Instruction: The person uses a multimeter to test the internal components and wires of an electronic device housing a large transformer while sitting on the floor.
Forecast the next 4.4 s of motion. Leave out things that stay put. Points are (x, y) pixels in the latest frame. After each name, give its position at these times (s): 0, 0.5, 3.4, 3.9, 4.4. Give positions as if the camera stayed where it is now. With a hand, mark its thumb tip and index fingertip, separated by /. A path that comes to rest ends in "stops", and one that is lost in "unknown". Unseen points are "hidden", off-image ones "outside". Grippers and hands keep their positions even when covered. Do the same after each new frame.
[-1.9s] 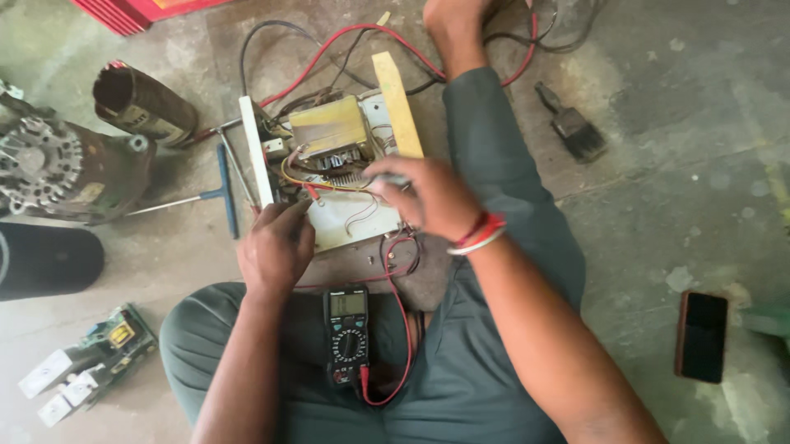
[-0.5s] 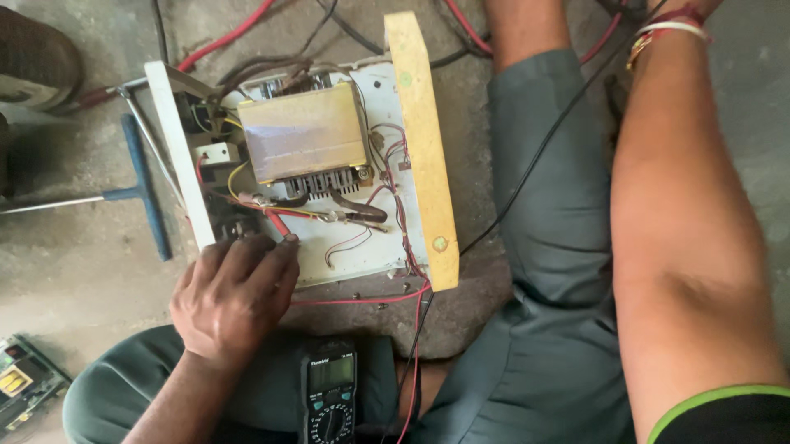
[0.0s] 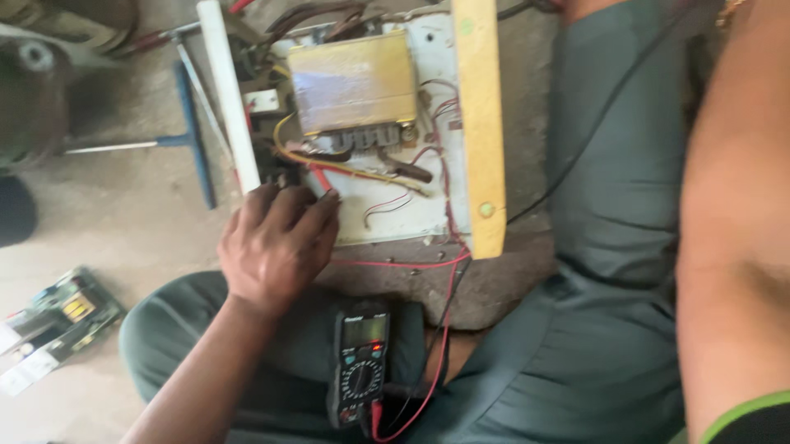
red multimeter probe: (298, 202) (273, 211) (309, 139) (326, 131) (291, 151)
left hand: (328, 208)/(331, 197) (281, 229)/(284, 215) (330, 177)/(331, 161) (345, 168)/(347, 153) (310, 178)/(309, 174)

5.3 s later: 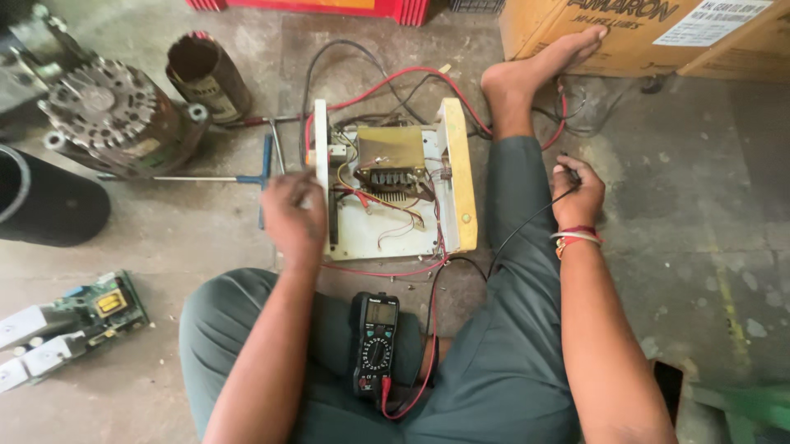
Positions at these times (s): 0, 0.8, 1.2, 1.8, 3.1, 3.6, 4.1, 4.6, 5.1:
red multimeter probe: (309, 166) (263, 152) (268, 161) (275, 153) (289, 153) (292, 155) (288, 154) (295, 150) (297, 149)
black multimeter probe: (569, 174) (599, 174) (595, 172) (611, 147) (277, 112) (281, 116) (285, 120) (290, 110) (274, 113)
left hand: (313, 181)/(312, 172) (261, 156)/(260, 136) (257, 156)/(261, 130) (284, 146)/(294, 146) (298, 147)/(301, 144) (307, 149)/(315, 148) (299, 150)/(305, 147) (303, 145)/(311, 149) (303, 145)/(312, 149)
right hand: (560, 166)/(562, 158) (593, 173)/(595, 164) (598, 171)/(599, 166) (610, 148)/(613, 137) (268, 122)/(271, 108) unknown

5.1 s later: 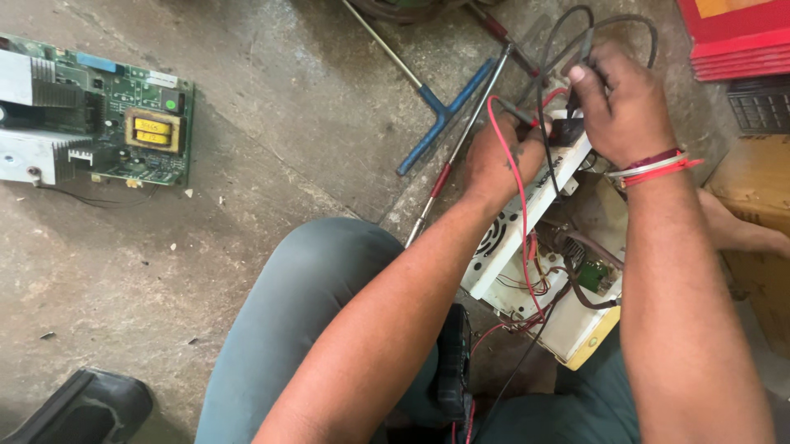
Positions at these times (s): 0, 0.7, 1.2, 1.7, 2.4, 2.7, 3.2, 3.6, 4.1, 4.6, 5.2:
red multimeter probe: (523, 116) (523, 114) (525, 117) (535, 111) (541, 110) (532, 115) (537, 112) (542, 109) (547, 106) (542, 87) (562, 98)
black multimeter probe: (579, 72) (572, 75) (580, 75) (603, 65) outside outside (675, 338) (673, 302) (650, 378) (713, 358) (686, 360)
left hand: (548, 129)/(534, 130) (551, 131)/(540, 129) (551, 131)/(535, 134) (558, 127)/(552, 120) (564, 126)/(561, 118) (553, 135)/(547, 130) (545, 130)/(538, 120) (533, 122)/(523, 115) (547, 116)/(537, 111) (530, 103)/(516, 119) (555, 112)/(542, 115)
right hand: (576, 72)/(587, 69) (572, 79)/(580, 83) (587, 74)/(590, 79) (608, 54)/(603, 67) (782, 225)/outside outside (683, 338)/(679, 334) (673, 293)/(684, 294) (642, 367)/(651, 369) (728, 367)/(720, 354) (707, 364)/(685, 358)

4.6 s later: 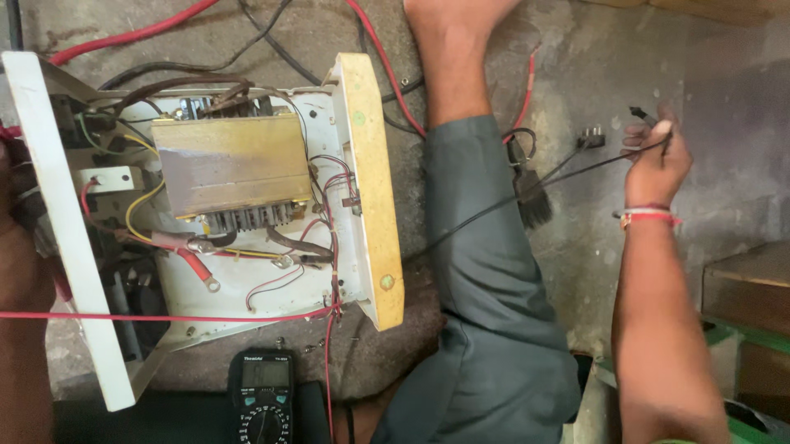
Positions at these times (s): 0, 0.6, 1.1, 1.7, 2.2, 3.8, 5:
red multimeter probe: (10, 132) (28, 126) outside outside outside outside outside
black multimeter probe: (650, 123) (641, 140) (635, 141) (631, 140) (624, 134) outside (433, 258)
left hand: (4, 169)/(61, 173) (13, 159)/(60, 151) outside/(25, 131) outside outside/(2, 149) outside outside
right hand: (669, 122)/(659, 109) (665, 126)/(639, 138) (658, 126)/(637, 137) (641, 113)/(630, 121) (608, 67)/(610, 84) (363, 129)/(429, 84) (437, 267)/(428, 245)

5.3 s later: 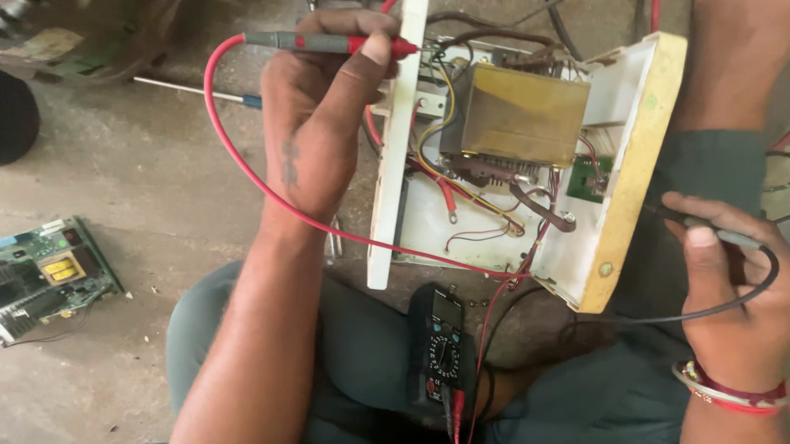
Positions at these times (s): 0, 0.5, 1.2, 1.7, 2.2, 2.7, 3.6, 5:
red multimeter probe: (331, 44) (342, 67) (330, 55) (298, 41) (331, 67) (320, 61) (299, 135) (348, 67)
black multimeter probe: (706, 227) (722, 211) (734, 221) (727, 220) (718, 224) (720, 226) (707, 247) (734, 281)
left hand: (376, 42)/(386, 39) (373, 75)/(378, 72) (364, 68)/(371, 59) (336, 41)/(352, 29) (367, 67)/(378, 51) (348, 73)/(362, 57) (312, 135)/(319, 101) (362, 63)/(352, 89)
right hand: (703, 229)/(697, 207) (719, 205)/(701, 194) (716, 207)/(690, 193) (694, 208)/(669, 191) (688, 205)/(673, 188) (677, 203)/(661, 195) (670, 229)/(667, 209) (698, 241)/(677, 207)

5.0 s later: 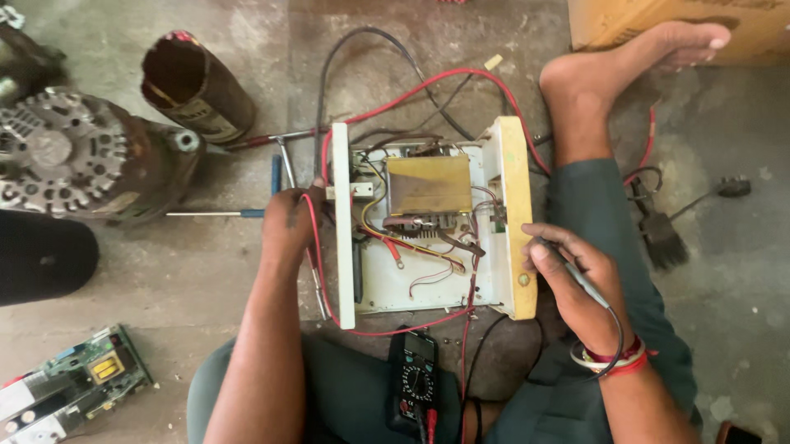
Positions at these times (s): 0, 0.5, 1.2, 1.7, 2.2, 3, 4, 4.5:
red multimeter probe: (311, 191) (312, 196) (316, 200) (317, 196) (324, 191) (321, 192) (468, 285) (451, 278)
black multimeter probe: (573, 271) (548, 293) (492, 285) (476, 270) (461, 282) (489, 269) (502, 318) (469, 295)
left hand: (318, 187)/(317, 204) (322, 195)/(322, 208) (322, 202)/(322, 209) (318, 203)/(323, 201) (326, 198)/(324, 200) (322, 197)/(316, 197) (468, 290)/(471, 284) (462, 281)/(464, 272)
right hand: (537, 250)/(527, 232) (511, 278)/(498, 255) (465, 289)/(457, 259) (452, 287)/(455, 293) (454, 299)/(460, 290) (496, 289)/(487, 272) (506, 325)/(499, 311) (611, 358)/(606, 317)

